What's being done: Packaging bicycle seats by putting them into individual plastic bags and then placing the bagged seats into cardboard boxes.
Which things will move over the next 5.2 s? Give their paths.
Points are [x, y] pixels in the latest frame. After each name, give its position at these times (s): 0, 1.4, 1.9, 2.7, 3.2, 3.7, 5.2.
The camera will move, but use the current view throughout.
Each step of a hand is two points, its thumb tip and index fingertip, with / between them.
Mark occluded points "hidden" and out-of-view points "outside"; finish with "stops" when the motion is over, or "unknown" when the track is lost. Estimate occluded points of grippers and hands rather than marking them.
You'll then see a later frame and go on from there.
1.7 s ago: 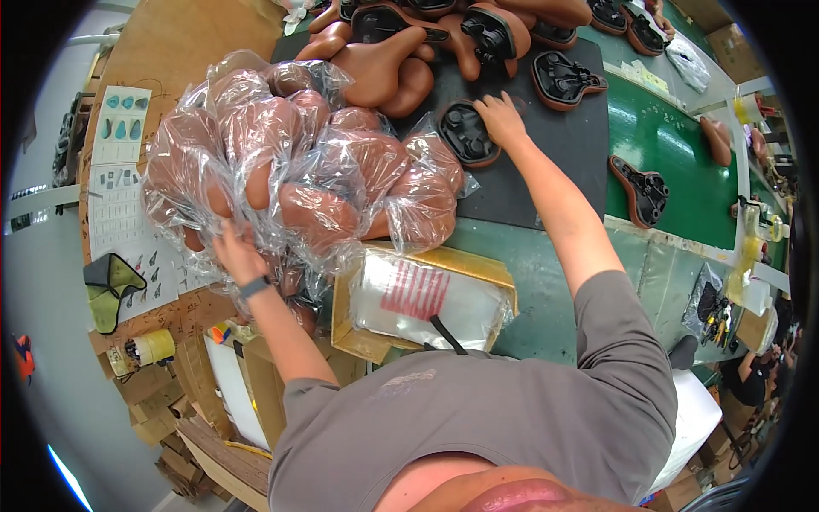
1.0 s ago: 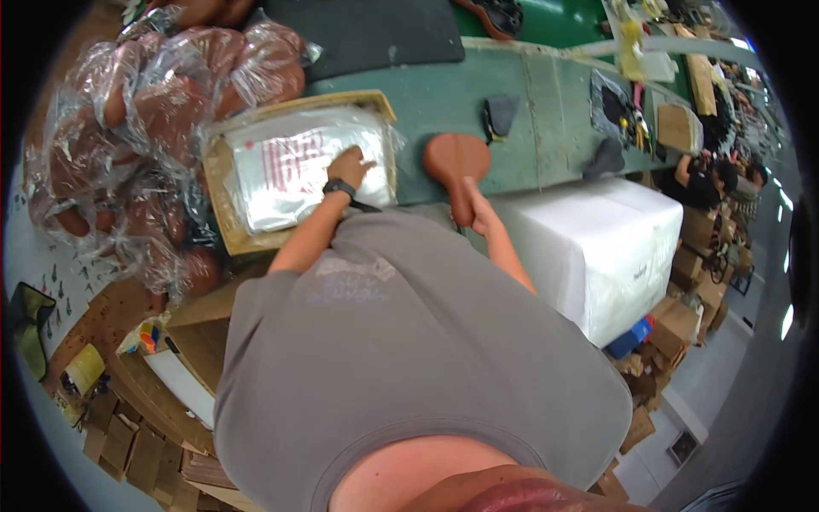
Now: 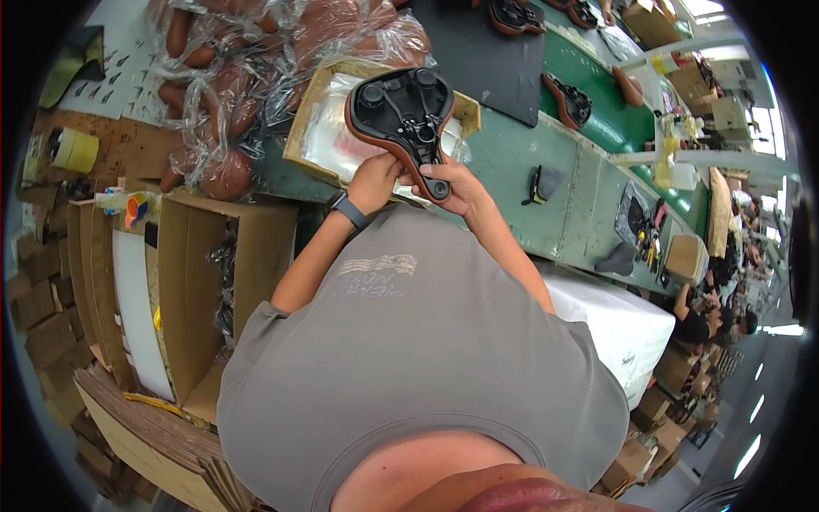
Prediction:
brown bicycle seat: [401, 122] outside outside stops
brown bicycle seat: [514, 15] [514, 15] [518, 12] [495, 189] [494, 180] [528, 162] [407, 157]
clear plastic bag: [352, 134] outside outside stops
clear plastic bag: hidden [383, 143] [383, 143] [383, 139] [381, 136] [374, 144] [357, 157]
left hand: [399, 161]/[399, 161] outside [407, 55]/[412, 46] [434, 164]/[425, 162] [411, 148]/[412, 156] [388, 151]/[385, 144] [397, 191]/[393, 195]
right hand: [428, 171]/[414, 149] [475, 68]/[482, 55] [505, 20]/[517, 14] [496, 218]/[514, 213] [492, 201]/[491, 204] [526, 219]/[498, 196] [436, 203]/[454, 151]

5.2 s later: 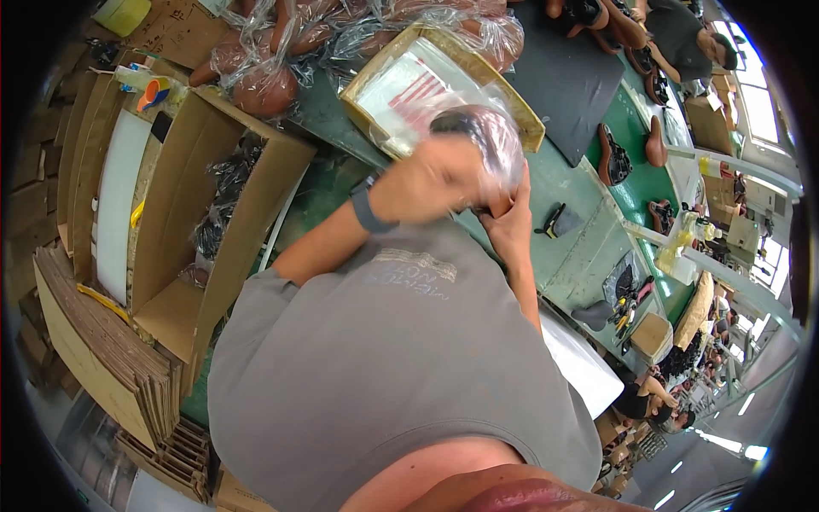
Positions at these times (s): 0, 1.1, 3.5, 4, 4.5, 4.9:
brown bicycle seat: [480, 154] [337, 42] [364, 22] stops
brown bicycle seat: hidden hidden [553, 215] [490, 162] [356, 159] [274, 181]
clear plastic bag: [471, 143] [333, 45] [367, 25] stops
clear plastic bag: [403, 96] [403, 96] [437, 121] [423, 133] [343, 197] [260, 243]
left hand: [482, 191]/[472, 190] [328, 80]/[310, 89] [457, 125]/[455, 137] [442, 180]/[441, 183] [324, 195]/[331, 195] [307, 212]/[315, 214]
right hand: [484, 207]/[522, 168] [607, 88]/[619, 81] [530, 252]/[527, 233] [495, 218]/[480, 192] [381, 220]/[369, 192] [301, 229]/[298, 200]

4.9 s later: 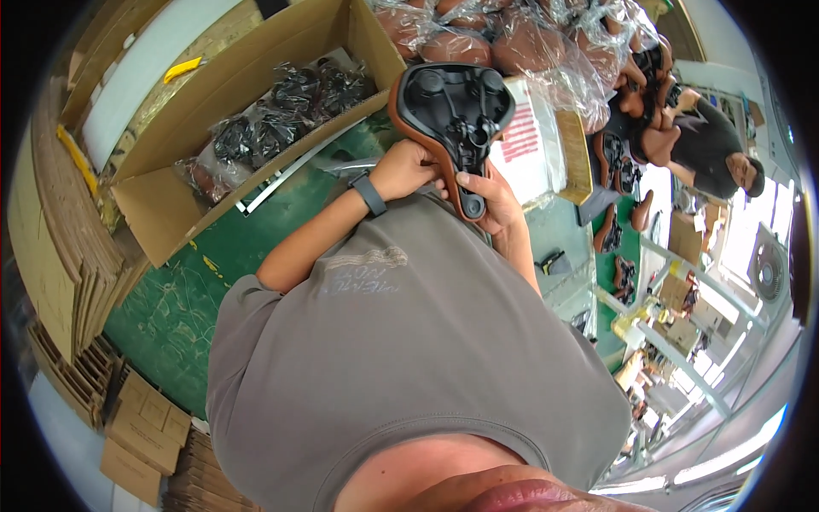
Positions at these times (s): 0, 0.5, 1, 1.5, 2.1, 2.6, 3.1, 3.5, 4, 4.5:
brown bicycle seat: [453, 122] [461, 116] [596, 127] [613, 134] [631, 104] outside [501, 5] stops
brown bicycle seat: [607, 156] [607, 156] [607, 156] [607, 156] [607, 156] [585, 159] [568, 176] [605, 232] [632, 229] [579, 132]
clear plastic bag: [358, 166] [434, 172] [470, 81] [582, 110] [630, 111] outside [500, 4] stops
clear plastic bag: [531, 141] [531, 141] [531, 141] [531, 141] [531, 141] [531, 141] [541, 144] [518, 142] [548, 130] [568, 92]
left hand: [444, 163]/[447, 169] [445, 160]/[444, 159] [453, 87]/[453, 77] [504, 49]/[516, 53] [573, 116]/[569, 95] [444, 13]/[430, 4] [535, 186]/[535, 181] [519, 178]/[512, 176] [540, 154]/[533, 156] [543, 114]/[547, 123]
right hand: [465, 176]/[454, 150] [474, 169]/[462, 144] [578, 174]/[552, 132] [581, 168]/[565, 142] [591, 130]/[600, 116] [592, 190]/[605, 191] [562, 195]/[569, 201] [601, 263]/[591, 234] [608, 237]/[604, 227] [571, 156]/[558, 146]

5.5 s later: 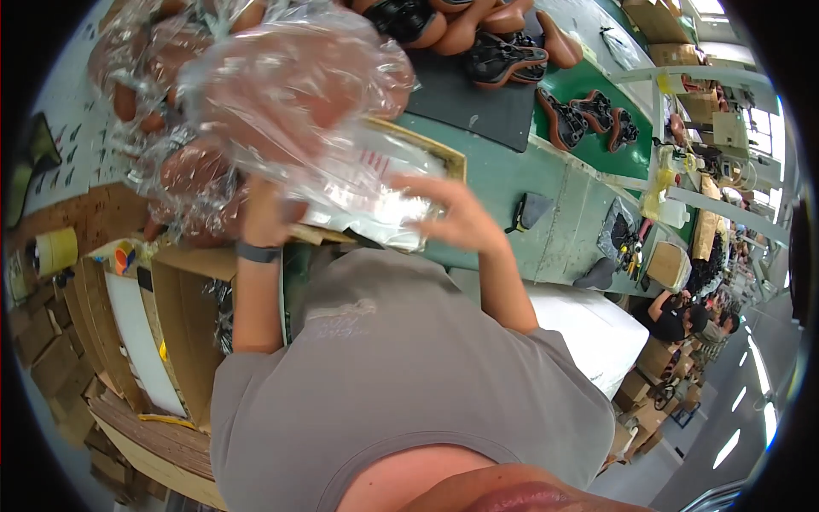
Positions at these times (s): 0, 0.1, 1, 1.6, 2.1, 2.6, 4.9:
brown bicycle seat: [282, 96] [220, 78] [196, 176] stops
brown bicycle seat: [503, 60] [503, 60] [507, 188] [533, 255] [326, 185] [321, 193] [194, 43]
clear plastic bag: [294, 115] [230, 90] [196, 176] stops
clear plastic bag: hidden [371, 180] [356, 189] [358, 178] [294, 206] [287, 218] [202, 54]
left hand: [305, 188]/[282, 148] [213, 136]/[232, 128] [418, 202]/[411, 197] [390, 181]/[390, 184] [325, 231]/[325, 227] [327, 240]/[338, 235] [182, 101]/[210, 82]
right hand: [411, 221]/[402, 171] [479, 132]/[488, 99] [518, 215]/[485, 203] [474, 294]/[484, 269] [347, 232]/[342, 216] [340, 242]/[341, 225] [496, 106]/[487, 82]

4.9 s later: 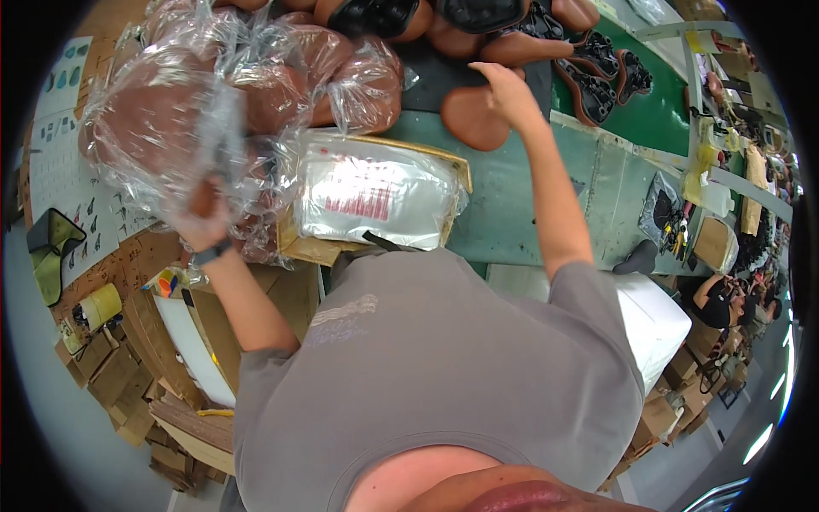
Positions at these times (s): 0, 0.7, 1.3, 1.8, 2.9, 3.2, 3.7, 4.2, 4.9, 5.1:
brown bicycle seat: [156, 125] [177, 161] stops
brown bicycle seat: [522, 49] [497, 203] [499, 230] [489, 223] [478, 259] [475, 265] [476, 264] [490, 265] [515, 275] [506, 288]
clear plastic bag: [166, 134] [177, 165] stops
left hand: [164, 186]/[184, 155] [435, 212]/[429, 205] [487, 247]/[505, 197] [490, 185]/[485, 180] [449, 215]/[444, 212] [452, 214]/[447, 207] [458, 207]/[453, 204] [446, 202]/[442, 201] [465, 226]/[448, 210] [458, 215]/[447, 209]
right hand: [490, 89]/[473, 63] [469, 234]/[504, 228] [466, 258]/[497, 249] [467, 255]/[500, 239] [484, 260]/[472, 266] [480, 264]/[468, 271] [479, 265]/[469, 267] [489, 263]/[478, 266] [505, 290]/[497, 274] [502, 297]/[496, 286]

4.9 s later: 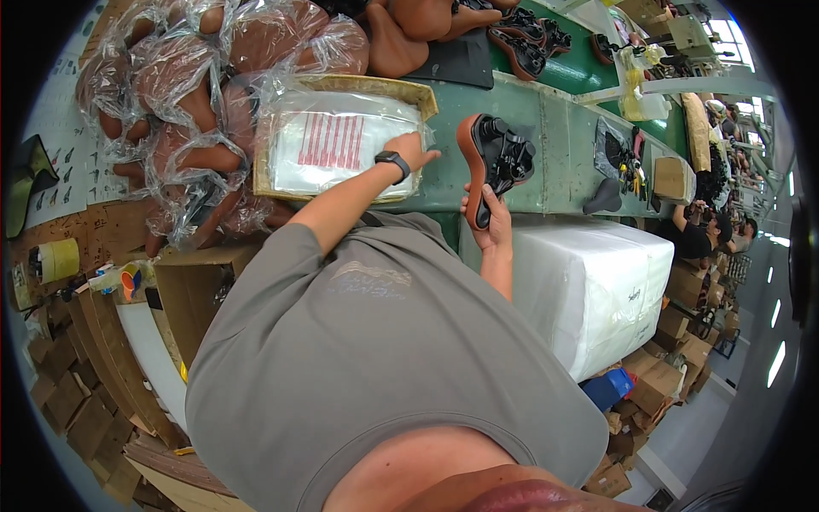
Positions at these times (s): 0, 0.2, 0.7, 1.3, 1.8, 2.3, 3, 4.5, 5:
brown bicycle seat: [494, 157] [489, 184] [498, 182] [407, 94] [331, 124] [234, 22] [142, 19] hidden hidden
brown bicycle seat: hidden hidden hidden [422, 1] [422, 1] [422, 1] [422, 1] [468, 157] [474, 174]
clear plastic bag: [343, 143] [339, 142] [368, 134] [310, 137] [247, 171] [225, 42] [140, 26] hidden hidden
left hand: [435, 154]/[416, 147] [425, 160]/[414, 158] [442, 135]/[433, 138] [393, 149]/[379, 129] [207, 145]/[223, 141] [226, 103]/[204, 85] [299, 121]/[298, 112] [470, 148]/[470, 124] [400, 150]/[390, 147]
right hand: [487, 187]/[476, 180] [485, 207]/[476, 203] [489, 202]/[480, 199] [427, 166]/[400, 146] [363, 204]/[354, 153] [243, 138]/[247, 72] [448, 14]/[484, 2] [451, 188]/[466, 189] [488, 197]/[473, 197]

